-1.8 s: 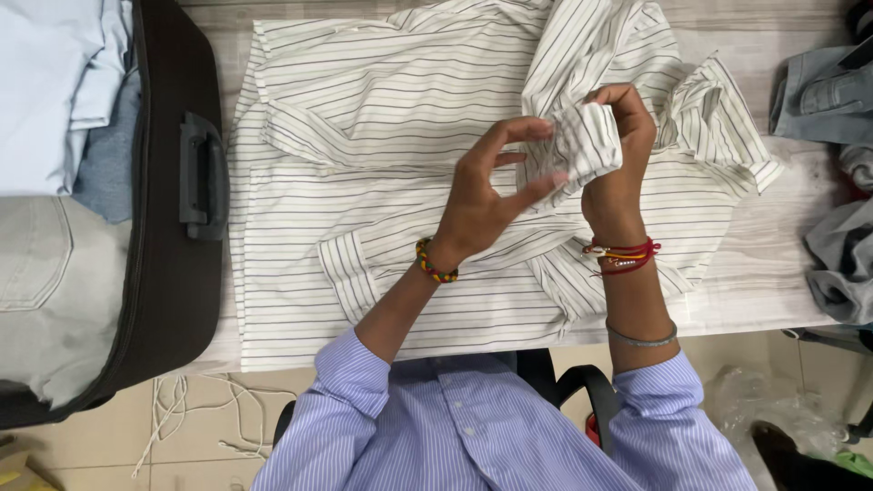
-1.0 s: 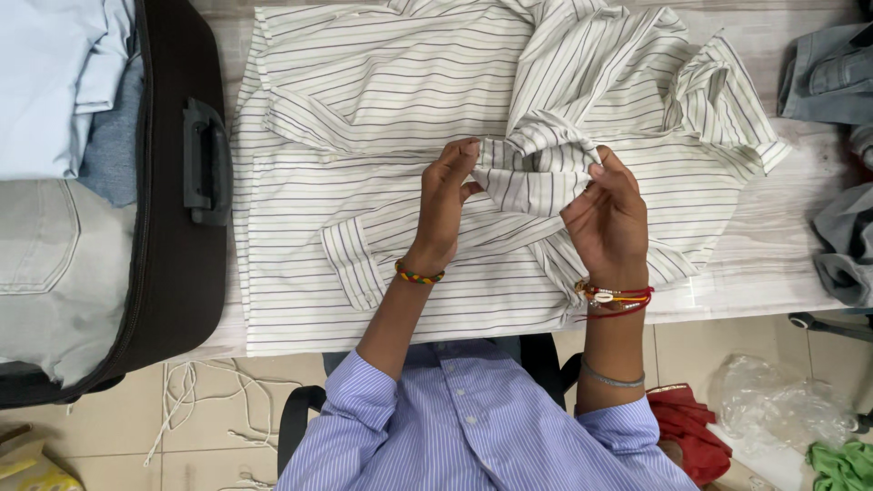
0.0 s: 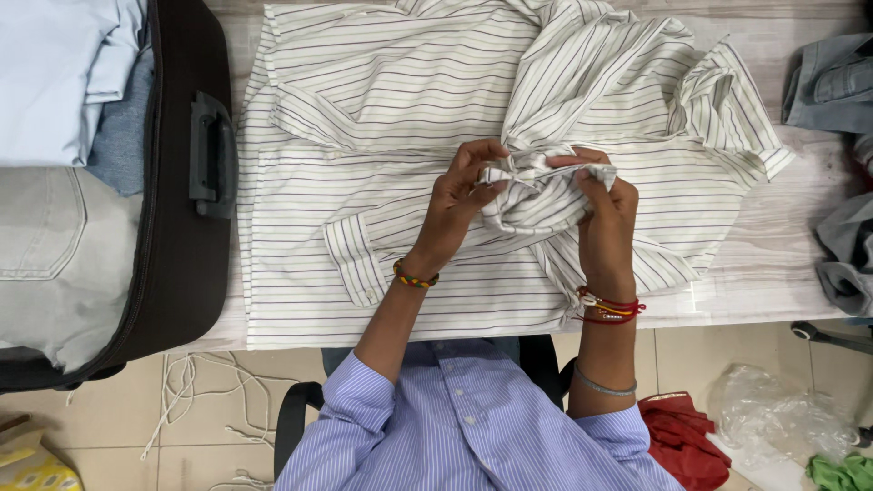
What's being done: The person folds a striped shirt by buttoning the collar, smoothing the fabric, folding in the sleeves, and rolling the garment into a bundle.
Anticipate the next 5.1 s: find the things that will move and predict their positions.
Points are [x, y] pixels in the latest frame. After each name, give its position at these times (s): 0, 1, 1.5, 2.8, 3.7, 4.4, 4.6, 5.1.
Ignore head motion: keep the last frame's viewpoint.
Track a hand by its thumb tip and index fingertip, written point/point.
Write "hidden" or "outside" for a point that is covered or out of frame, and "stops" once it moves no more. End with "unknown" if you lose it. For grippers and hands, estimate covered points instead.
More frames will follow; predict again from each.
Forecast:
white pinstriped shirt: [494, 153] [486, 148] [481, 147] [476, 155] stops
left hand: [506, 189]/[513, 180] [394, 158]/[405, 183] [436, 227]/[411, 219] [439, 239]/[443, 228] [451, 227]/[450, 216] [476, 233]/[472, 223] [478, 238]/[477, 225] [486, 247]/[488, 236]
right hand: [575, 178]/[556, 161] [596, 207]/[605, 190] [541, 227]/[551, 224] [522, 231]/[521, 229] [481, 255]/[488, 236] [496, 242]/[489, 229] [495, 245]/[490, 230] [495, 252]/[496, 233]

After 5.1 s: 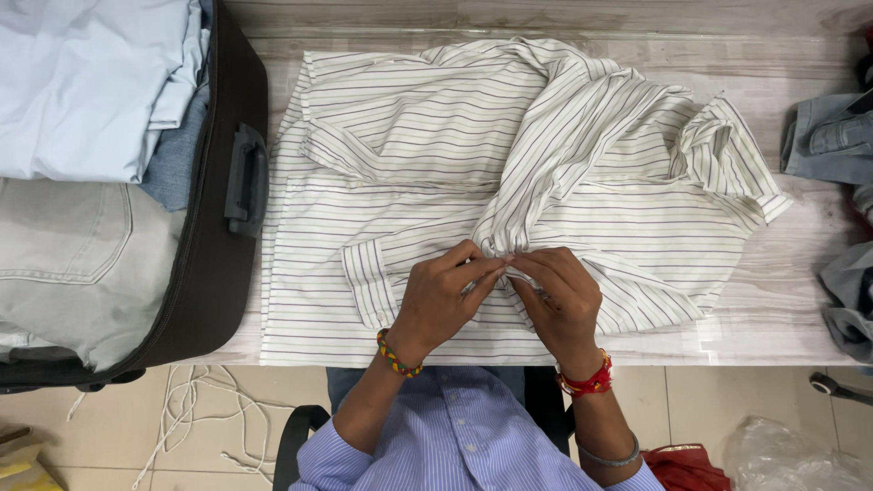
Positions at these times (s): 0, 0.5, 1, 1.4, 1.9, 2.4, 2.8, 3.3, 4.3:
left hand: [501, 274]/[504, 264] [502, 270]/[509, 257] [509, 270]/[512, 258] [511, 262]/[513, 250] [515, 257]/[514, 248] [518, 261]/[517, 250] [517, 264]/[512, 251] [502, 265]/[504, 258] [508, 268]/[512, 260]
right hand: [510, 279]/[511, 261] [513, 274]/[515, 255] [519, 268]/[525, 253] [523, 268]/[522, 255] [527, 261]/[529, 245] [532, 256]/[546, 239] [531, 252]/[550, 247] [522, 256]/[547, 253] [520, 269]/[522, 254]

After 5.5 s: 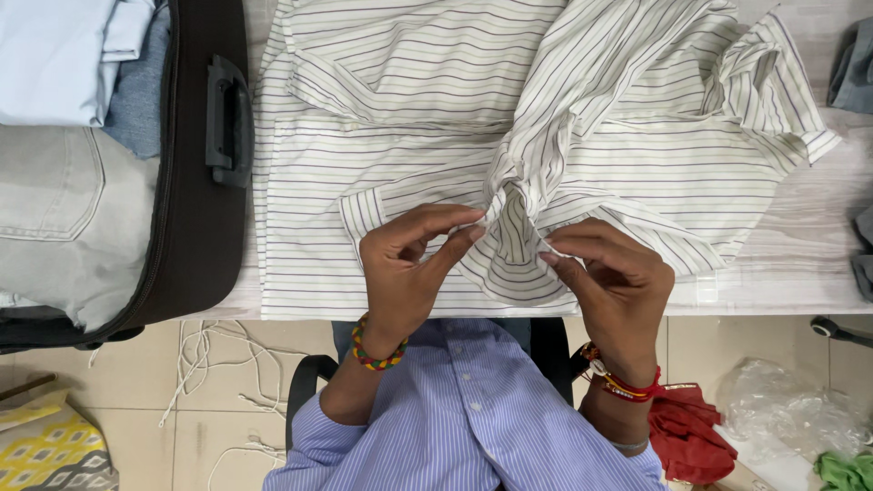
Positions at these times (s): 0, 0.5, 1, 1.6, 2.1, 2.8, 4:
left hand: [475, 235]/[475, 210] [489, 234]/[486, 208] [516, 250]/[517, 232] [518, 245]/[512, 228] [517, 247]/[513, 230] [518, 245]/[528, 208] [526, 220]/[533, 209]
right hand: [549, 253]/[556, 238] [564, 239]/[573, 221] [539, 244]/[548, 227] [544, 247]/[545, 228] [541, 243]/[546, 229] [531, 250]/[542, 227] [541, 225]/[555, 220]

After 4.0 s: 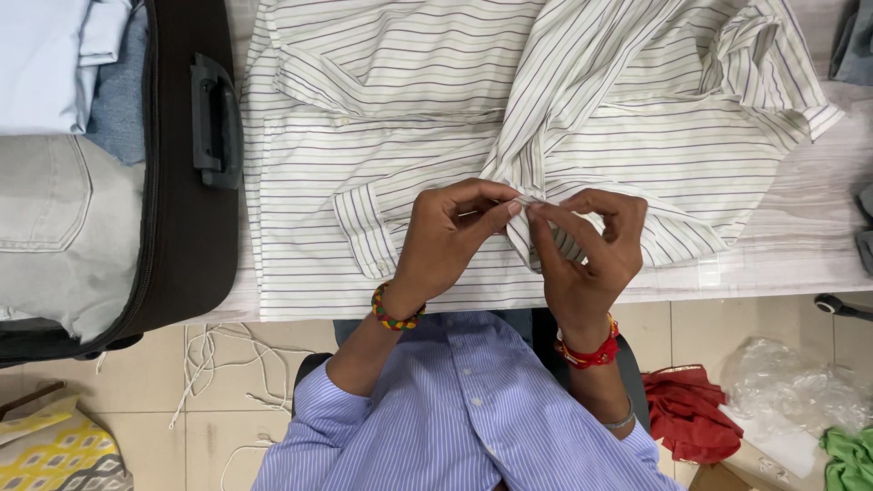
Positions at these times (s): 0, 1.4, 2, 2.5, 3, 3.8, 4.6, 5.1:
white pinstriped shirt: [505, 123] [515, 121] [525, 118] [525, 121] [517, 129] [518, 134] [511, 129] [522, 125]
left hand: [514, 209]/[521, 198] [523, 231]/[534, 214] [514, 227]/[530, 213] [507, 217]/[520, 203] [505, 215]/[515, 206] [507, 213]/[505, 210] outside [366, 101]/[346, 44]
right hand: [530, 213]/[542, 207] [532, 226]/[553, 230] [536, 233]/[538, 210] [530, 240]/[530, 214] [533, 221]/[532, 210] [509, 232]/[527, 235] [663, 65]/[672, 29] [662, 65]/[692, 27]

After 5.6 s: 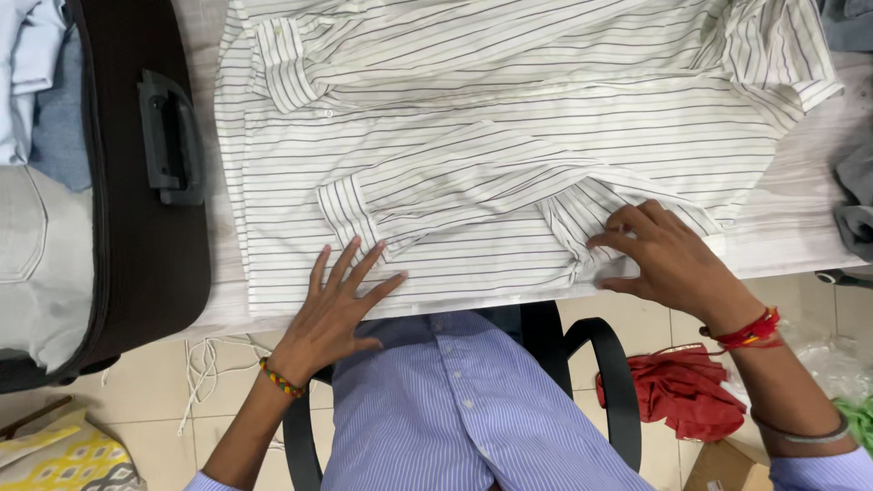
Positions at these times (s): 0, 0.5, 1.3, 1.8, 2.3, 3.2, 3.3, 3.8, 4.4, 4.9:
white pinstriped shirt: [502, 116] [502, 115] [497, 101] [503, 82] [520, 63] [511, 96] [509, 94] [531, 105] [532, 101] [424, 104]
left hand: [382, 354]/[401, 265] [339, 328]/[329, 298] [259, 151]/[250, 151] [356, 152]/[339, 97] outside [251, 139]/[268, 147] [237, 137]/[254, 138] [524, 145]/[532, 72] [523, 162]/[530, 98] [391, 101]/[366, 72]
right hand: [602, 291]/[592, 246] [641, 240]/[629, 224] [642, 129]/[638, 123] [594, 96]/[608, 65] unknown

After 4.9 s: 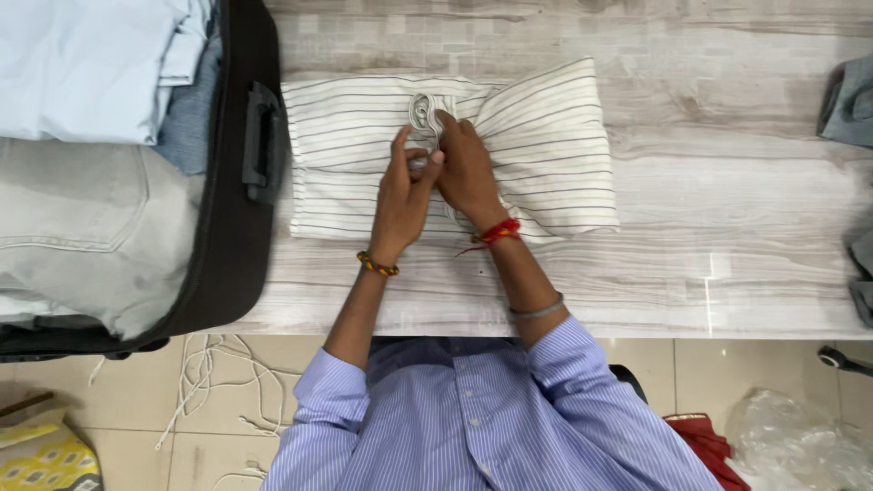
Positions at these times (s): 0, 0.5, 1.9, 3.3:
white pinstriped shirt: [457, 157] [464, 166] [435, 166] [107, 298]
left hand: [430, 151]/[410, 125] [520, 221]/[510, 161] [393, 201]/[342, 171] [0, 284]/outside
right hand: [437, 145]/[440, 108] [578, 163]/[585, 152] [473, 148]/[479, 103] [165, 322]/[136, 259]

